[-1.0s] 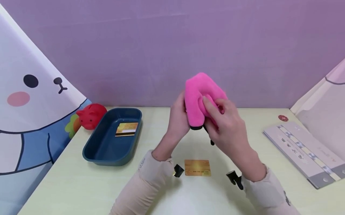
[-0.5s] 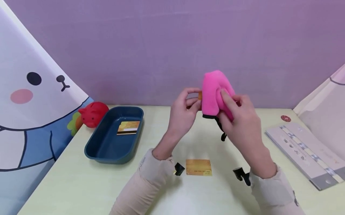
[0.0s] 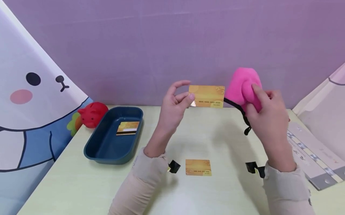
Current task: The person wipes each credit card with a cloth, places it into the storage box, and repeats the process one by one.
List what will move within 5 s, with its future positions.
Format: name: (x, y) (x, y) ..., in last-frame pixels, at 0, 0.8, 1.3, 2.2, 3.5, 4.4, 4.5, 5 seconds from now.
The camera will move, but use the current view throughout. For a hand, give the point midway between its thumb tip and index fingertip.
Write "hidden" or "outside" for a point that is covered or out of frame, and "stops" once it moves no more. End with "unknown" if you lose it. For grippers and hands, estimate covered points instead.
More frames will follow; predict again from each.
pink cloth with black trim: (243, 91) (244, 88) (251, 85) (210, 97) (250, 87) (209, 99) (210, 99) (216, 100)
gold credit card: (206, 96) (203, 93) (202, 91) hidden (211, 96) (204, 101) (203, 102) (200, 104)
left hand: (192, 89) (195, 98) (193, 92) (198, 95) (198, 92) (199, 101) (199, 101) (196, 100)
right hand: (252, 93) (256, 91) (262, 89) (211, 106) (257, 90) (212, 106) (213, 106) (221, 105)

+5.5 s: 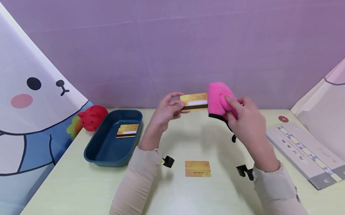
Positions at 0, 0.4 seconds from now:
gold credit card: (195, 102) (178, 96)
left hand: (182, 99) (166, 94)

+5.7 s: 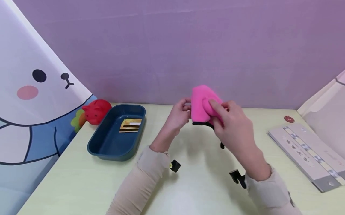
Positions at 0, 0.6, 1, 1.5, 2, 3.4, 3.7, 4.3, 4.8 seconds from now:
pink cloth with black trim: (205, 105) (208, 108) (226, 105) (209, 104) (209, 107) (239, 98) (241, 97) (226, 96) (204, 105)
left hand: (195, 106) (195, 107) (182, 98) (199, 108) (199, 110) (190, 99) (190, 101) (195, 100) (198, 104)
right hand: (212, 110) (214, 112) (234, 106) (216, 109) (215, 110) (247, 99) (249, 98) (232, 100) (208, 111)

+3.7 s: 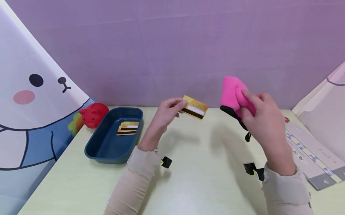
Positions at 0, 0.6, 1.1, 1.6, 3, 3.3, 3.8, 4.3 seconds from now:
pink cloth with black trim: (236, 97) (221, 96) (200, 106) (218, 102) (203, 109) (205, 108) (220, 103) (234, 101)
gold credit card: (194, 107) (200, 105) (200, 106) (200, 107) hidden hidden (202, 110) (194, 105)
left hand: (186, 103) (191, 101) (194, 106) (192, 104) (194, 110) (195, 110) (193, 106) (181, 100)
right hand: (244, 99) (227, 100) (204, 112) (226, 104) (207, 113) (211, 112) (227, 105) (244, 101)

